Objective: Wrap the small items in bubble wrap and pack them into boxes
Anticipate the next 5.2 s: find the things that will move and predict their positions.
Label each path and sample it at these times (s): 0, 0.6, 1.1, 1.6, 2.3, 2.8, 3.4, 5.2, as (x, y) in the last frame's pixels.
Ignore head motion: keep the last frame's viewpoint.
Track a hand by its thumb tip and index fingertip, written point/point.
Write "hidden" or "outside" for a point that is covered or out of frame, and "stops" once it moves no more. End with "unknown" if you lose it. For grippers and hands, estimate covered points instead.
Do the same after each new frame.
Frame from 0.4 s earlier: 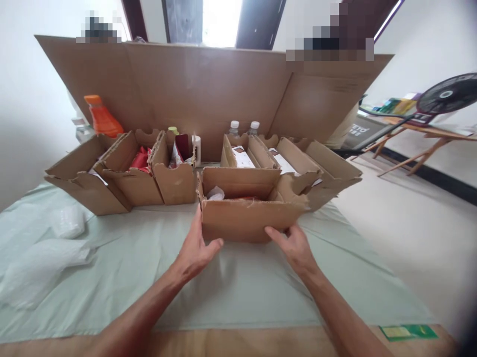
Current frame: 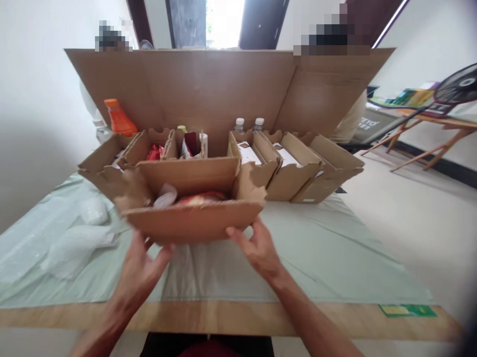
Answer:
cardboard box with red-orange snack packet: (194, 203) (211, 217) (205, 204) (206, 200) (222, 173) (221, 164) stops
cardboard box with maroon and white pouch: (188, 147) (188, 147) (188, 147) (188, 147) (188, 147) (188, 147) (188, 147) (229, 228)
left hand: (175, 247)/(161, 222) (203, 288)/(182, 249) (203, 278)/(187, 242) (222, 289)/(210, 248) (227, 233)/(226, 206) (219, 217)/(218, 198) (237, 297)/(242, 267) (192, 274)/(188, 252)
right hand: (235, 233)/(239, 215) (244, 214)/(247, 195) (233, 206)/(244, 188) (232, 201)/(232, 186) (246, 200)/(240, 197) (239, 202)/(233, 202) (230, 206)/(227, 205) (267, 231)/(257, 226)

